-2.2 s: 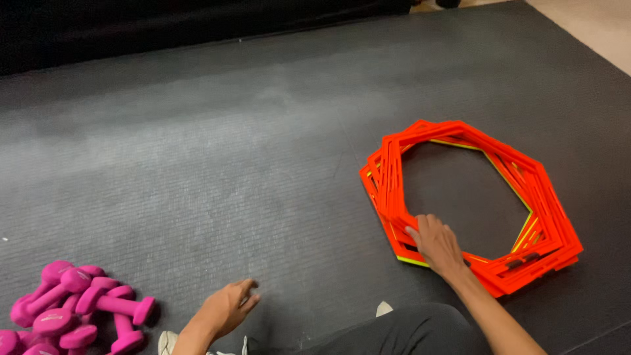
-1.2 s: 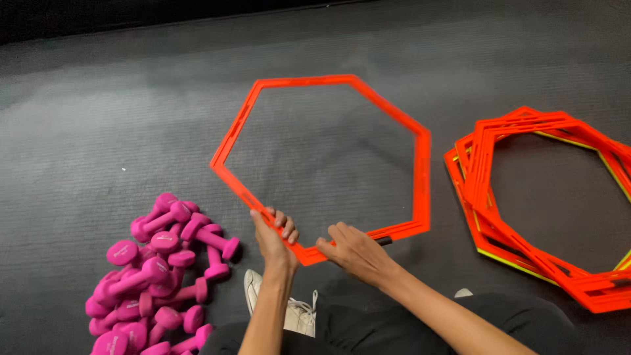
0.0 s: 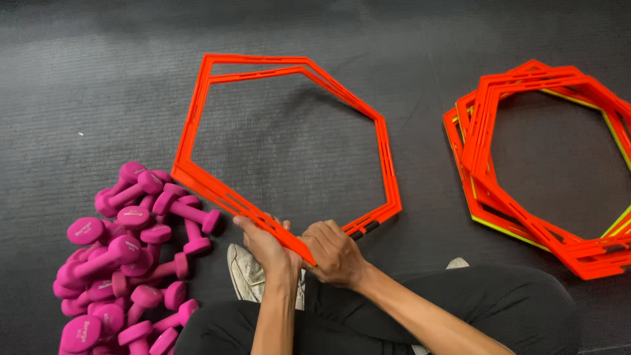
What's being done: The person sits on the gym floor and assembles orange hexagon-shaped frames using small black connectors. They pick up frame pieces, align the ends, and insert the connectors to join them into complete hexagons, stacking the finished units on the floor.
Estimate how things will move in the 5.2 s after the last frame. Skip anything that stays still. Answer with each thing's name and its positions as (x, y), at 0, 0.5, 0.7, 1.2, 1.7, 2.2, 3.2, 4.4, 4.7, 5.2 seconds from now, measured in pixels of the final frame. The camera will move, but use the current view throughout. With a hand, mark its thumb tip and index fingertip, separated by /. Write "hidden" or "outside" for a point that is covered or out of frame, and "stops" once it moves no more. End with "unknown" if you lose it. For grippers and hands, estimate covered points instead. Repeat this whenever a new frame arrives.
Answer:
orange hexagon frame: (286, 150) (284, 146) (284, 152) (290, 129) (245, 116) outside (456, 75) (401, 93) (393, 82) (418, 84)
orange hexagon frame: (288, 160) (288, 170) (290, 172) (296, 182) (289, 198) (311, 194) (210, 161) (213, 190) (198, 198) (180, 205)
small black connector: (364, 231) (371, 225) (370, 223) (389, 221) (382, 206) (421, 132) (353, 130) (384, 164) (386, 159) (375, 161)
left hand: (237, 214)/(262, 214) (269, 221)/(207, 214) (261, 213)/(259, 197) (349, 192)/(358, 216) (364, 199)/(358, 218) (412, 130)/(421, 148) (361, 146)/(364, 161) (360, 133)/(400, 118) (386, 144)/(397, 113) (371, 137)/(384, 124)
right hand: (294, 263)/(303, 243) (296, 261)/(311, 245) (295, 261)/(308, 249) (310, 269)/(323, 254) (318, 272)/(328, 258) (459, 211)/(437, 194) (401, 208)/(379, 201) (398, 180)/(386, 192) (393, 182)/(389, 179) (374, 200)/(389, 164)

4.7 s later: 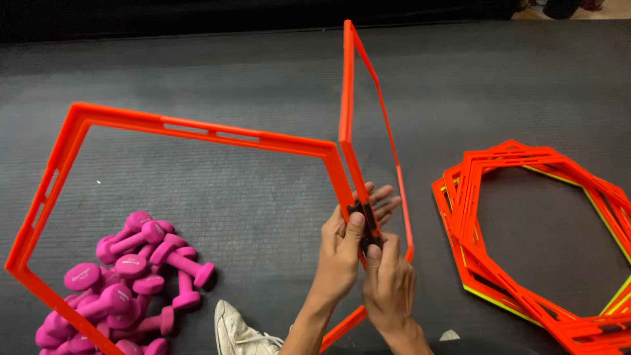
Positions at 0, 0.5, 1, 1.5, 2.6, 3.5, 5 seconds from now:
orange hexagon frame: (375, 158) (396, 161) (400, 174) (393, 173) (336, 152) (494, 155) (194, 258)
orange hexagon frame: (192, 251) (175, 257) (193, 252) (216, 245) (174, 262) (202, 253) (245, 252)
small black connector: (366, 225) (356, 226) (362, 220) (363, 223) (338, 221) (342, 208) (362, 215)
left hand: (359, 214)/(373, 187) (349, 206)/(363, 195) (364, 207)/(370, 206) (371, 200)/(367, 201) (331, 188)/(338, 165) (332, 171)/(338, 173) (352, 180)/(343, 163)
right hand: (374, 246)/(373, 242) (357, 262)/(372, 228) (365, 262)/(376, 231) (362, 250)/(373, 241) (360, 236)/(346, 227) (350, 225)/(354, 228) (399, 293)/(397, 304)

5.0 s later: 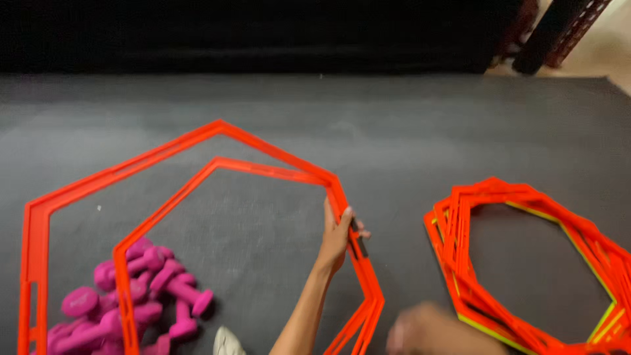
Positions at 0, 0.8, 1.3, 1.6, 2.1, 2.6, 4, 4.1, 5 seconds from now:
orange hexagon frame: (197, 281) (298, 212) (332, 198) (258, 218) (266, 218) (266, 228) (269, 238) (271, 238) (276, 247)
orange hexagon frame: (246, 276) (311, 210) (339, 199) (273, 208) (281, 202) (294, 200) (274, 225) (277, 227) (282, 236)
small black connector: (357, 240) (434, 207) (403, 239) (341, 298) (346, 289) (361, 290) (395, 292) (399, 291) (402, 288)
left hand: (348, 207)/(339, 191) (270, 257)/(286, 247) (265, 235)/(263, 218) (317, 227)/(317, 210) (338, 254)/(341, 236) (357, 254)/(343, 272) (372, 262)/(360, 260) (376, 262)/(366, 259) (392, 261)/(378, 258)
right hand: (393, 317)/(391, 328) (433, 205)/(415, 213) (397, 238)/(385, 241) (328, 302)/(326, 288) (341, 302)/(333, 278) (356, 301)/(353, 292) (385, 288)/(393, 263) (389, 285)/(395, 264) (399, 298)/(387, 307)

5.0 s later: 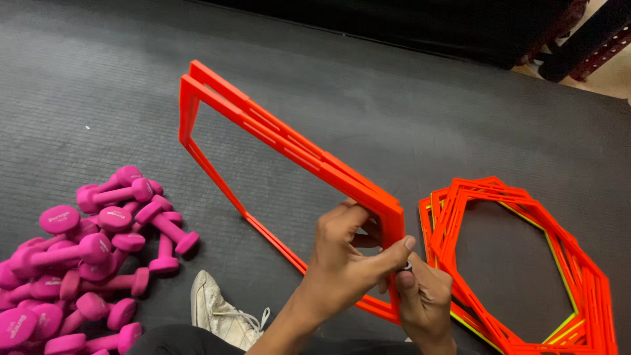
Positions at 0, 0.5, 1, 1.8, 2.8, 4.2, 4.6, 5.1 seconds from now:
orange hexagon frame: (286, 202) (258, 234) (263, 221) (271, 224) (264, 208) (251, 209) (255, 208) (262, 206)
orange hexagon frame: (294, 192) (277, 210) (279, 200) (278, 204) (273, 191) (272, 185) (283, 188) (341, 179)
small black connector: (405, 268) (407, 267) (406, 260) (391, 271) (380, 244) (383, 243) (395, 245) (420, 242)
left hand: (410, 239)/(395, 233) (412, 236)/(408, 251) (413, 220)/(410, 234) (385, 228)/(385, 225) (374, 232)/(374, 198) (378, 205)/(380, 183) (376, 212)/(379, 175) (373, 214)/(377, 193)
right hand: (403, 276)/(384, 283) (405, 274)/(391, 277) (401, 264)/(411, 248) (384, 291)/(387, 261) (374, 267)/(386, 257) (381, 270)/(377, 257) (401, 264)/(387, 262) (427, 257)/(409, 264)

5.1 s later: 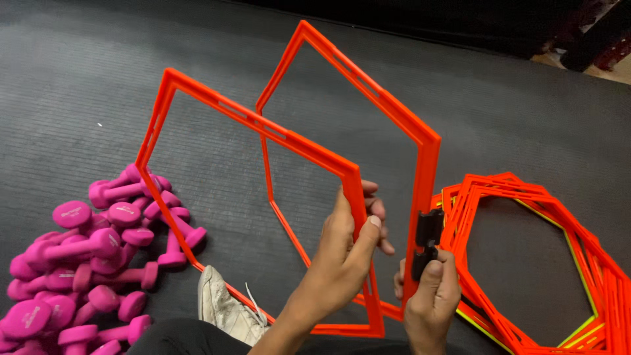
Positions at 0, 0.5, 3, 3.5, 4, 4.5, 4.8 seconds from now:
orange hexagon frame: (258, 207) (320, 152) (289, 111) stops
orange hexagon frame: (345, 177) (379, 190) hidden (334, 168) (296, 159) (329, 162) (328, 158)
small black connector: (427, 243) (460, 231) hidden (360, 242) (364, 264) (367, 268) (362, 267)
left hand: (375, 215)/(380, 193) (406, 267)/(399, 269) (271, 169)/(267, 169) (351, 196)/(367, 177) (352, 224)/(346, 225) (370, 249)/(380, 203) (363, 251)/(379, 218)
right hand: (434, 259)/(415, 266) (461, 245)/(440, 265) unknown

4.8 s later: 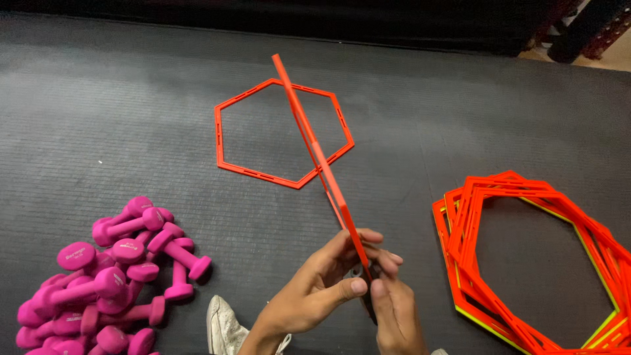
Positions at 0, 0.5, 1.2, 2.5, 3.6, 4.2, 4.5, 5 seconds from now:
orange hexagon frame: (323, 182) (315, 183) (302, 188) (322, 178) (301, 191) (310, 187) (294, 195) (283, 187)
small black connector: (368, 294) (361, 288) (354, 276) (354, 285) (349, 287) (322, 296) (341, 286) (344, 279)
left hand: (366, 281)/(381, 242) (371, 280)/(376, 266) (345, 268)/(342, 246) (345, 263)/(364, 238) (361, 282)/(331, 258) (311, 281)/(330, 252) (321, 272)/(337, 257) (323, 249)/(344, 250)
right hand: (378, 281)/(354, 255) (376, 283)/(352, 264) (355, 301)/(355, 276) (369, 287)/(334, 283) (353, 306)/(340, 281) (335, 289)/(314, 286) (338, 305)/(341, 277) (351, 298)/(351, 273)

